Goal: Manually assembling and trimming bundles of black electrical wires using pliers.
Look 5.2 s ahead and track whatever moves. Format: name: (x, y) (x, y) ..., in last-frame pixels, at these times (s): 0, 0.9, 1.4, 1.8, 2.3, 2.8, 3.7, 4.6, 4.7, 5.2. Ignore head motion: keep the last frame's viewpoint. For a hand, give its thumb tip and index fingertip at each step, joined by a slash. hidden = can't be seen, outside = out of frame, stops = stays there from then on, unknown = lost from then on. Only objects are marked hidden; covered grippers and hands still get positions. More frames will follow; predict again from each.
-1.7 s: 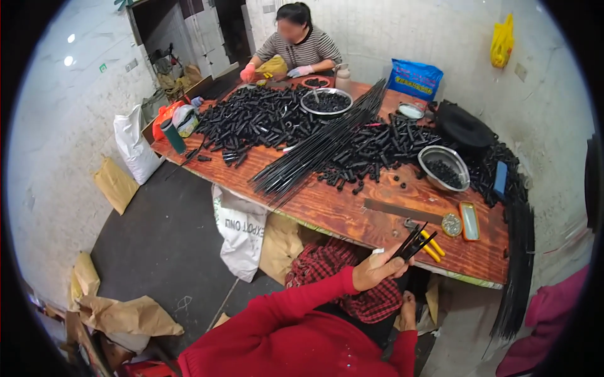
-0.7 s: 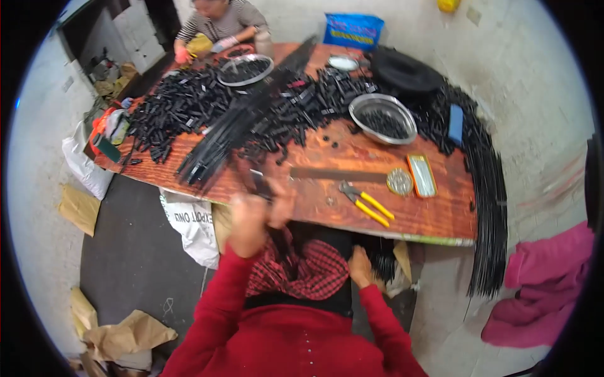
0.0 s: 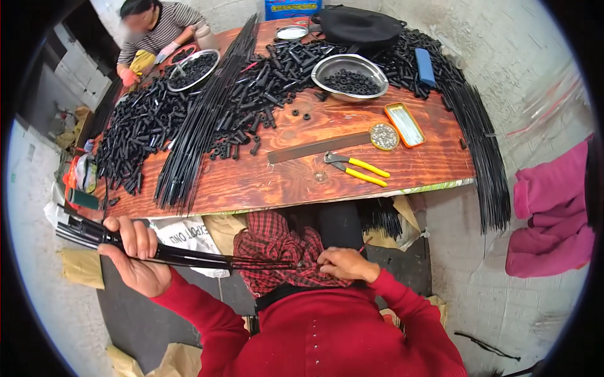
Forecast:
bundle of thin black rods: (179, 256) (210, 239) (211, 241) (212, 240) (212, 237) (210, 240) (216, 238) (351, 240) (376, 243) (360, 219)
left hand: (99, 255)/(112, 232) (127, 222)/(139, 207) (131, 222)/(145, 205) (131, 222)/(146, 205) (133, 220)/(147, 202) (132, 222)/(145, 205) (137, 218)/(150, 202) (245, 197)/(264, 188) (273, 207)/(293, 201) (313, 231)/(323, 230)
right hand: (322, 269)/(321, 263) (510, 293)/(496, 326) (502, 291)/(488, 325) (498, 291)/(486, 326) (493, 276)/(486, 312) (491, 262)/(481, 299) (462, 241)/(456, 277) (410, 272)/(399, 246) (443, 264)/(426, 249) (333, 225)/(322, 226)

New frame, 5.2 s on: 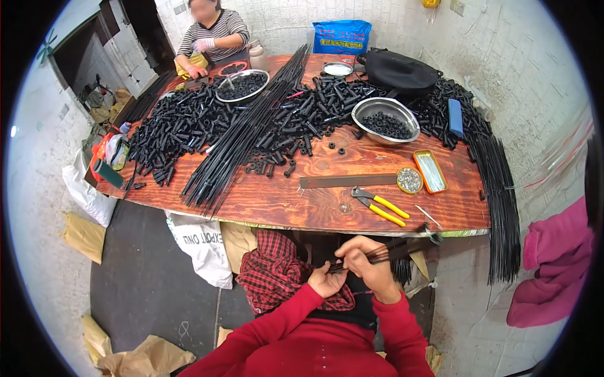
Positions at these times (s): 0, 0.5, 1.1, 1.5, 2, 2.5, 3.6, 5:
bundle of thin black rods: (376, 255) (363, 250) (352, 226) (337, 226) (332, 226) (334, 225) (350, 247) (356, 245)
left hand: (327, 262)/(337, 262) (322, 282)/(338, 284) (309, 257)/(316, 248) (348, 197)/(339, 161) (339, 190)/(320, 143) (337, 200)/(310, 137) (332, 168)/(336, 157) (349, 214)/(341, 199)
right hand: (353, 252)/(341, 252) (342, 241)/(333, 250) (330, 222)/(324, 232) (312, 231)/(312, 234) (348, 203)/(341, 190) (343, 200)/(338, 168) (357, 195)/(358, 185) (354, 222)/(351, 214)

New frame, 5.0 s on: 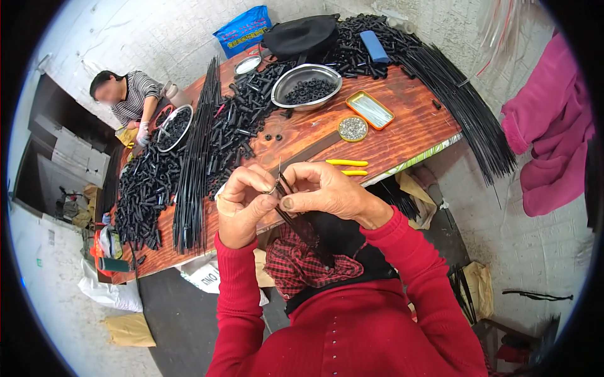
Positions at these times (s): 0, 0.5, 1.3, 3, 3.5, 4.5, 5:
bundle of thin black rods: (300, 222) (287, 225) (286, 215) (279, 216) (301, 193) (310, 180) (295, 204)
small black plastic ring cap: hidden hidden hidden hidden hidden (300, 97) (270, 146)
left hand: (275, 200)/(264, 191) (253, 206)/(248, 198) (267, 192)/(247, 180) (234, 168)/(237, 156) (293, 99)/(294, 94) (295, 96)/(299, 91) (259, 141)/(273, 135)
right hand: (286, 204)/(284, 197) (278, 211)/(277, 210) (276, 206)/(272, 196) (277, 212)/(273, 206) (299, 198)/(294, 192) (310, 180)/(304, 176) (293, 194)/(288, 190)

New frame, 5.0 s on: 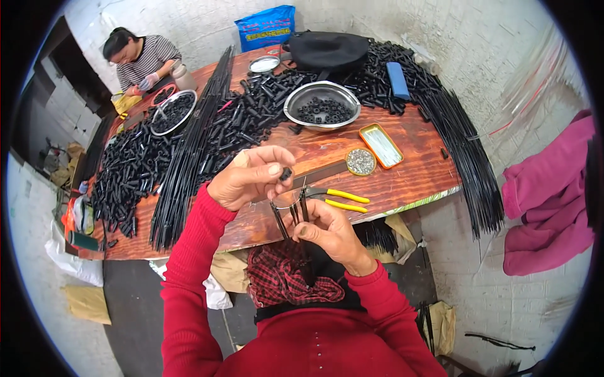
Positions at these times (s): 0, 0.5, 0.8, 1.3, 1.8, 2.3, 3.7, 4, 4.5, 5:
bundle of thin black rods: (297, 238) (283, 249) (285, 250) (289, 239) (289, 239) (289, 240) (292, 243) (292, 243) stops
small black plastic ring cap: (285, 173) (267, 202) (268, 204) (272, 193) (273, 196) (273, 201) (279, 196) (280, 197) (283, 199) (278, 206)
left hand: (276, 166)/(290, 161) (261, 195)/(276, 192) (263, 197)/(279, 194) (266, 182)/(270, 186) (273, 183)/(265, 186) (275, 190)/(258, 196) (265, 210)/(272, 171) (272, 215)/(272, 167) (278, 215)/(277, 175) (274, 222)/(277, 186)
right hand: (298, 229)/(292, 221) (283, 241)/(279, 231) (284, 241)/(281, 232) (289, 231)/(283, 222) (285, 226)/(281, 217) (285, 228)/(278, 217) (290, 223)/(283, 217) (291, 225)/(285, 219) (294, 227)/(285, 214) (290, 231)/(287, 225)

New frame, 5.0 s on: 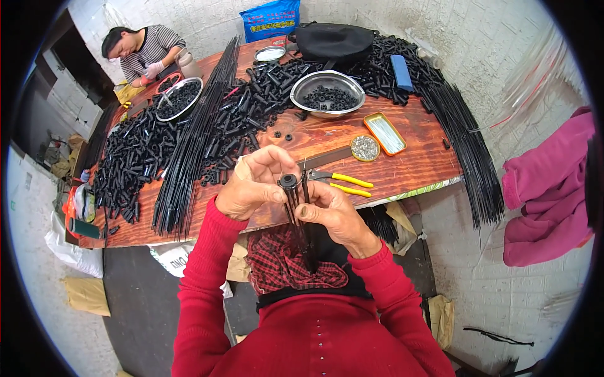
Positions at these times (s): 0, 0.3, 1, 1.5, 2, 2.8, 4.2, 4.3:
bundle of thin black rods: (300, 224) (302, 219) (292, 225) (289, 231) (284, 218) (280, 217) (268, 223) (270, 223)
small black plastic ring cap: (288, 181) (302, 174) (295, 182) (295, 191) (272, 166) (256, 165) (237, 179) (239, 179)
left hand: (284, 197)/(287, 161) (298, 193)/(301, 163) (277, 191)/(292, 177) (282, 200)/(292, 182) (265, 175)/(271, 160) (255, 173)/(257, 155) (246, 189)/(245, 164) (247, 188)/(247, 163)
right hand: (299, 207)/(295, 202) (310, 202)/(301, 194) (300, 206)/(296, 200) (302, 216)/(292, 198) (280, 198)/(281, 192) (270, 192)/(277, 192) (264, 202)/(278, 196) (266, 205)/(273, 204)

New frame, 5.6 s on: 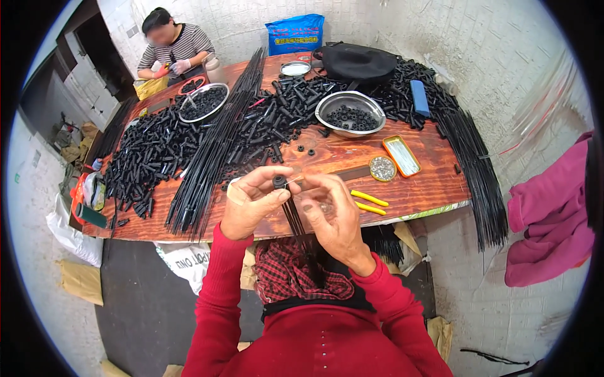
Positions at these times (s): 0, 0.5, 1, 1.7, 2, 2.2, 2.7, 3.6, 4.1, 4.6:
bundle of thin black rods: (299, 231) (312, 229) (320, 227) (311, 228) (311, 231) (309, 231) (310, 232) (308, 229) (306, 230) (303, 234)
yellow-handled pliers: (359, 200) (359, 200) (359, 200) (354, 204) (365, 199) (355, 202) (358, 199) (353, 211) (356, 197) (349, 200)
small black plastic ring cap: (279, 181) (301, 176) (312, 176) (296, 171) (304, 175) (300, 176) (303, 180) (309, 176) (308, 178) (301, 181)
left hand: (286, 193)/(289, 169) (306, 190)/(308, 166) (319, 184)/(325, 166) (296, 174)/(312, 158) (304, 180)/(322, 163) (302, 181)/(320, 168) (307, 188)/(322, 181) (311, 184)/(324, 174) (310, 188)/(322, 173) (304, 189)/(318, 174)
right hand: (303, 201)/(307, 186) (317, 184)/(323, 176) (330, 177)/(329, 175) (363, 216)/(370, 209) (364, 215)/(361, 223) (364, 218)/(360, 222) (368, 215)/(364, 220) (366, 200)/(381, 233) (375, 211)/(372, 193) (363, 234)/(364, 186)

